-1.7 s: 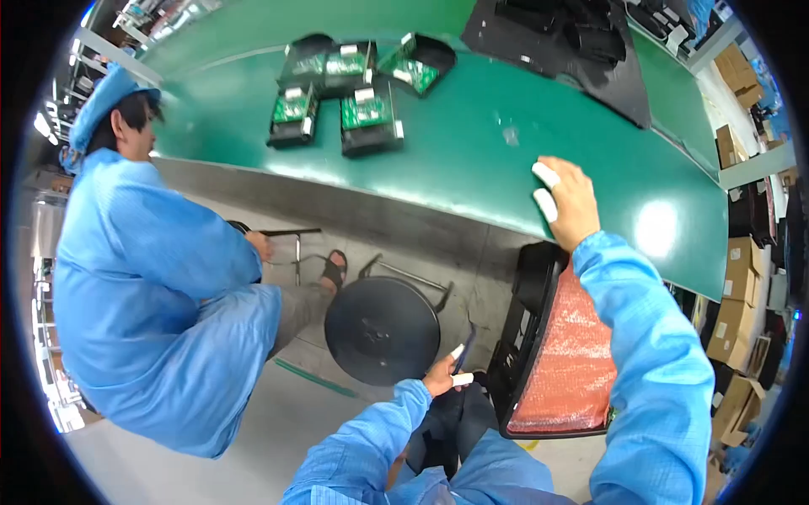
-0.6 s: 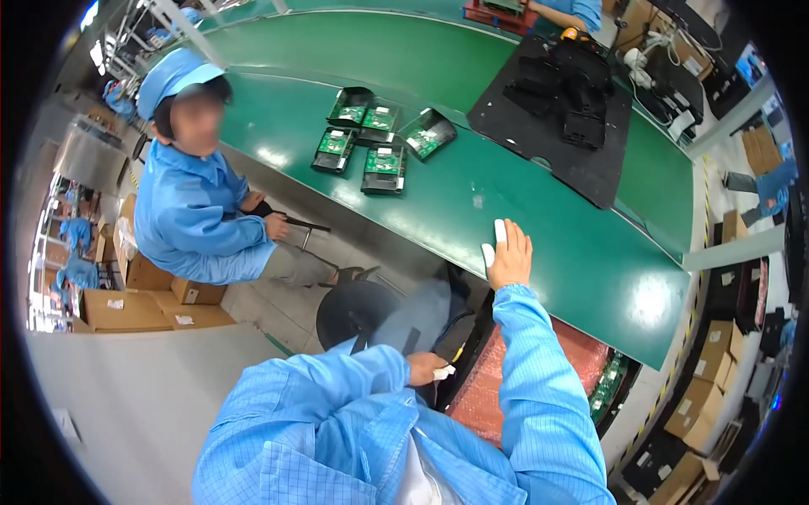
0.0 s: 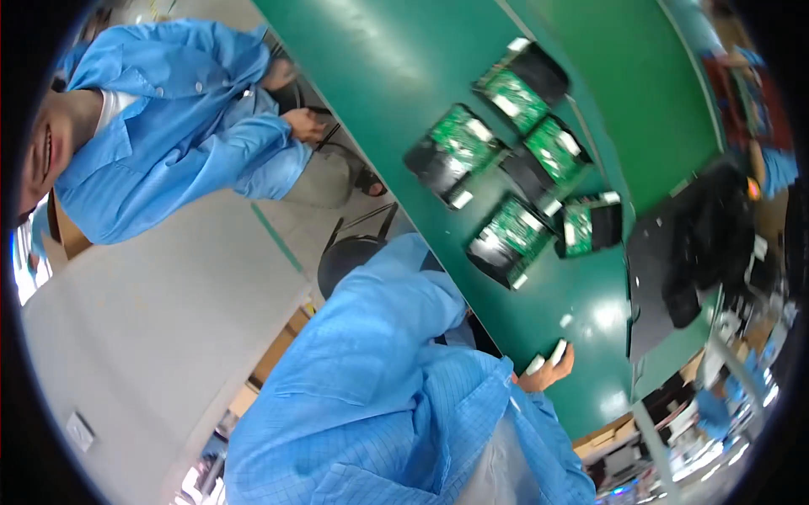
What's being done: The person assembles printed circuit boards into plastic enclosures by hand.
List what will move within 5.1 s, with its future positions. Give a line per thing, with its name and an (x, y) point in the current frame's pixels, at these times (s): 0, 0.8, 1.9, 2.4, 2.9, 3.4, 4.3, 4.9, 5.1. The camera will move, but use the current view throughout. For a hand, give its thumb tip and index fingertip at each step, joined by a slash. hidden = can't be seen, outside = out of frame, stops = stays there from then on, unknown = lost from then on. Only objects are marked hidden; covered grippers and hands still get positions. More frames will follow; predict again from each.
left hand: (452, 332)/(453, 329) (459, 286)/(458, 285) (437, 267)/(444, 260) (455, 279)/(464, 275) (465, 199)/(465, 191) (463, 202)/(465, 193) (471, 172)/(461, 166) (468, 176)/(464, 173) (461, 173)/(458, 169)
right hand: (542, 350)/(564, 341) (543, 348)/(568, 335) (444, 287)/(466, 273) (470, 275)/(474, 264) (446, 273)/(451, 263) (444, 276)/(447, 267) (457, 266)/(458, 257) (460, 253)/(460, 245) (459, 251)/(458, 243)

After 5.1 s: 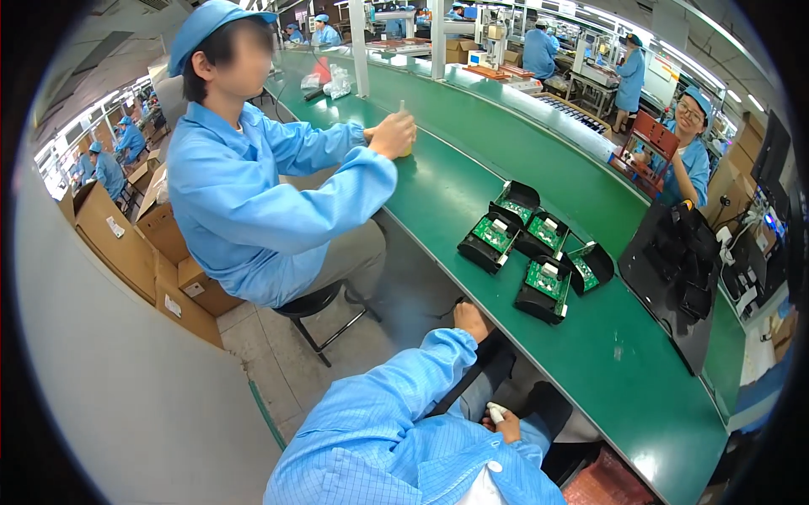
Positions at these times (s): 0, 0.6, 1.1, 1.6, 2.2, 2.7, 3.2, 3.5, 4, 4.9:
black enclosure with fitted circuit board: (544, 290) (544, 290) (544, 290) (544, 290) (524, 241) (509, 256) (533, 260) stops
black enclosure with fitted circuit board: (588, 268) (588, 268) (588, 268) (588, 268) (580, 244) (544, 259) (573, 265) stops
black plastic enclosure: hidden hidden hidden hidden hidden hidden hidden hidden (670, 279) (651, 283)
black plastic enclosure: hidden hidden hidden hidden hidden hidden hidden hidden (693, 306) (668, 349)
left hand: (486, 311)/(481, 310) (474, 308)/(469, 308) (499, 338)/(508, 310) (512, 265)/(514, 233) (521, 300)/(528, 260) (514, 281)/(510, 257) (614, 315)/(627, 287) (660, 312)/(666, 276) (660, 282)/(663, 266) (642, 290)/(641, 261)
right hand: (491, 410)/(488, 405) (493, 412)/(488, 407) (541, 433)/(538, 418) (540, 330)/(571, 301) (570, 262)/(595, 244) (541, 255)/(557, 241) (651, 340)/(664, 323) (652, 353)/(665, 334) (638, 353)/(649, 337) (655, 355)/(666, 345)

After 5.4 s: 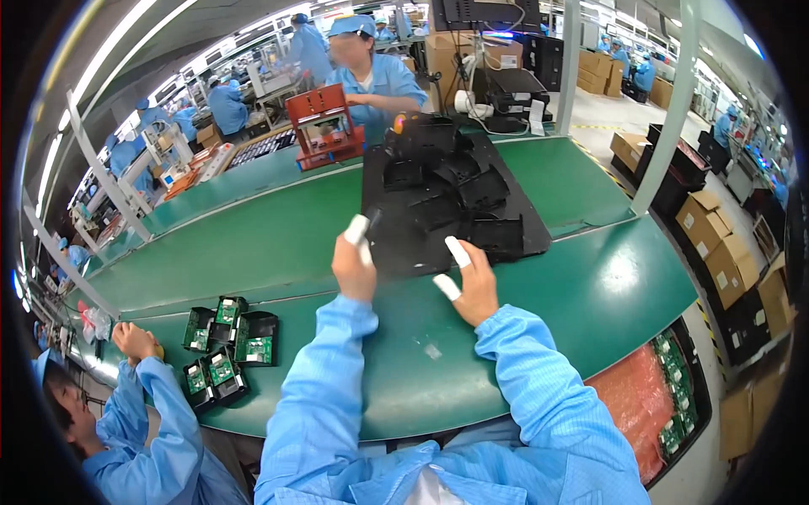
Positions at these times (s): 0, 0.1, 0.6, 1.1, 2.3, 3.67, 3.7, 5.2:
black plastic enclosure: (394, 246) (416, 283) (432, 325) (432, 325) (427, 333) (396, 314) (395, 315) (405, 276)
green circuit board: hidden hidden hidden hidden (667, 381) (422, 300) (421, 299) (422, 277)
left hand: (369, 248)/(366, 229) (397, 295)/(409, 279) (382, 265)/(361, 243) (401, 286)/(382, 263) (433, 373)/(449, 302) (408, 359)/(373, 272) (408, 358)/(371, 272) (395, 300)/(365, 269)
right hand: (448, 273)/(460, 238) (450, 271)/(463, 238) (518, 235)/(530, 219) (536, 238)/(551, 231) (654, 379)/(656, 374) (424, 307)/(421, 296) (426, 303)/(422, 294) (427, 302)/(455, 248)

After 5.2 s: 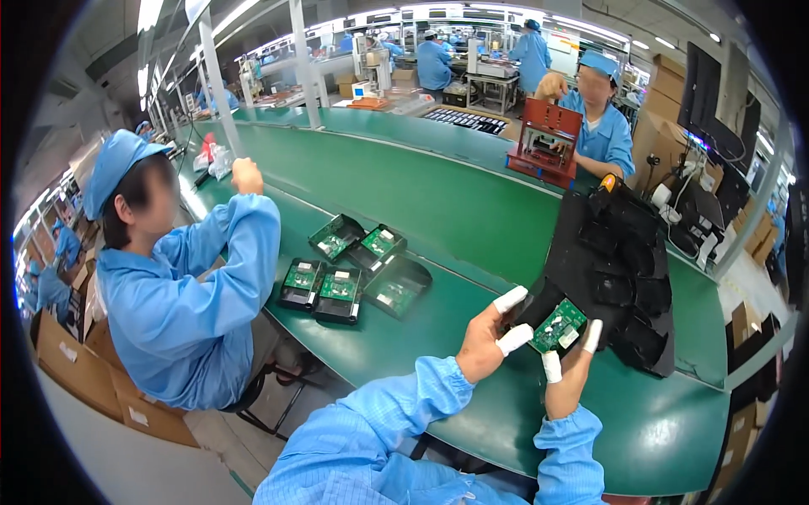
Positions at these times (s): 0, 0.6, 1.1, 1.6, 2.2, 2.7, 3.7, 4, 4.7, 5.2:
black plastic enclosure: (546, 318) (561, 339) (543, 341) (556, 352) (547, 351) (524, 323) (523, 321) (521, 324) (436, 296) (471, 334)
green circuit board: (559, 328) (572, 343) (545, 344) (544, 358) (535, 356) (520, 308) (522, 308) (522, 309) (429, 286) (430, 303)
left hand: (529, 332)/(522, 290) (551, 354)/(555, 326) (535, 378)/(539, 368) (534, 364)/(539, 347) (531, 340)/(529, 319) (496, 311)/(496, 302) (498, 312)/(497, 302) (496, 310)/(494, 301) (412, 276)/(410, 257) (603, 350)/(621, 334)
right hand: (548, 350)/(597, 323) (583, 338)/(580, 328) (556, 338)/(550, 333) (548, 349)/(558, 332) (540, 351)/(561, 329) (516, 356)/(530, 336) (527, 351)/(533, 336) (525, 352)/(535, 336) (560, 394)/(558, 374) (565, 408)/(579, 392)

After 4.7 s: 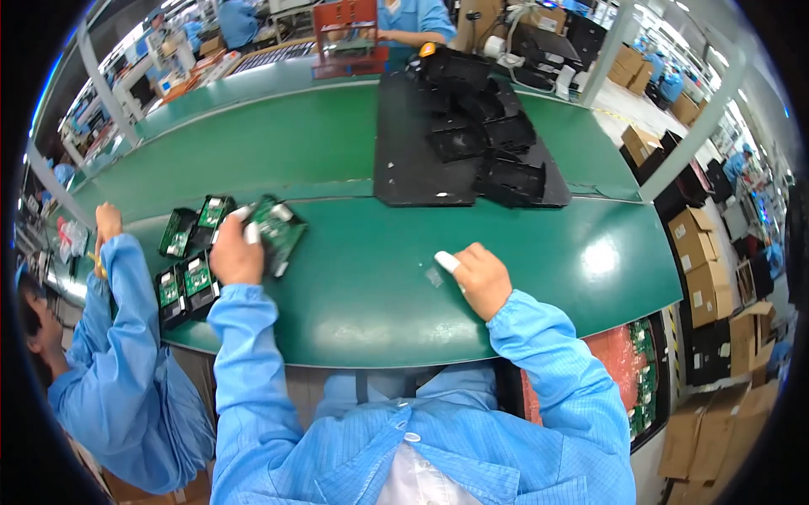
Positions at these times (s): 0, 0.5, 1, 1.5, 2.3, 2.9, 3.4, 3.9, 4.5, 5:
black plastic enclosure: (511, 181) (517, 189) (477, 158) (407, 242) (384, 236) (374, 249) (370, 274) (400, 231) (376, 225) (379, 230)
green circuit board: hidden hidden hidden hidden (628, 427) (611, 299) (501, 257) (496, 255) (412, 222) (411, 218)
left hand: (255, 229)/(245, 212) (489, 206)/(502, 184) (460, 154)/(466, 151) (404, 279)/(412, 214) (362, 251)/(353, 184) (367, 289)/(404, 226) (363, 303)/(392, 246) (421, 250)/(386, 197) (385, 267)/(369, 177) (389, 280)/(369, 179)
right hand: (463, 269)/(447, 250) (476, 281)/(481, 258) (494, 275)/(505, 252) (570, 328)/(584, 316) (621, 425)/(622, 421) (623, 298)/(624, 284) (523, 249)/(520, 234) (514, 246)/(512, 231) (416, 211)/(416, 198) (417, 203)/(416, 190)

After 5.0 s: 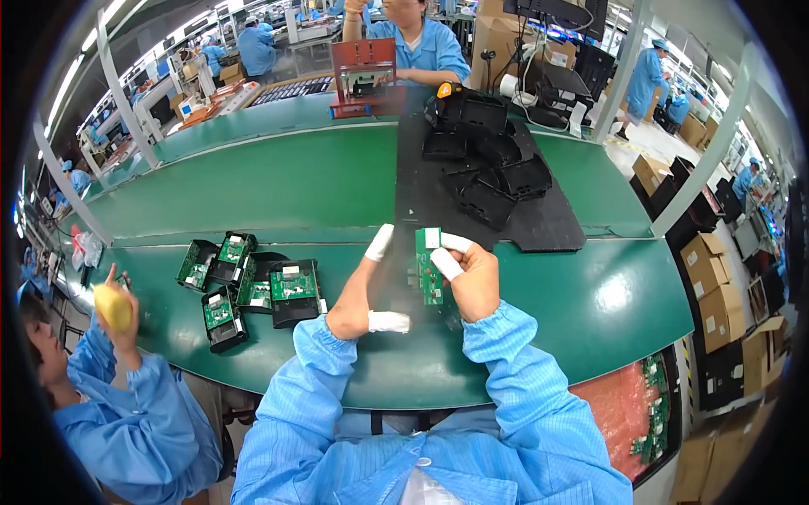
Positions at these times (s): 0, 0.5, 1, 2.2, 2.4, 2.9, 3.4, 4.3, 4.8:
black plastic enclosure: (399, 278) (407, 270) (390, 255) (423, 269) (408, 272) (409, 285) (386, 260) (373, 286) (282, 268)
green circuit board: (430, 265) (432, 259) (416, 250) (438, 263) (423, 266) (417, 284) (394, 244) (379, 280) (287, 271)
left hand: (409, 327)/(391, 227) (424, 321)/(395, 227) (374, 267)/(354, 231) (434, 305)/(433, 297) (424, 299)/(421, 285) (400, 272)/(388, 258) (372, 252)/(360, 244) (350, 268)/(340, 256) (268, 260)/(262, 251)
right hand: (436, 251)/(435, 238) (438, 246)/(439, 233) (396, 290)/(400, 257) (448, 261)/(442, 251) (432, 266)/(435, 245) (421, 280)/(431, 253) (415, 278)/(427, 251) (466, 280)/(469, 260) (486, 306)/(479, 290)

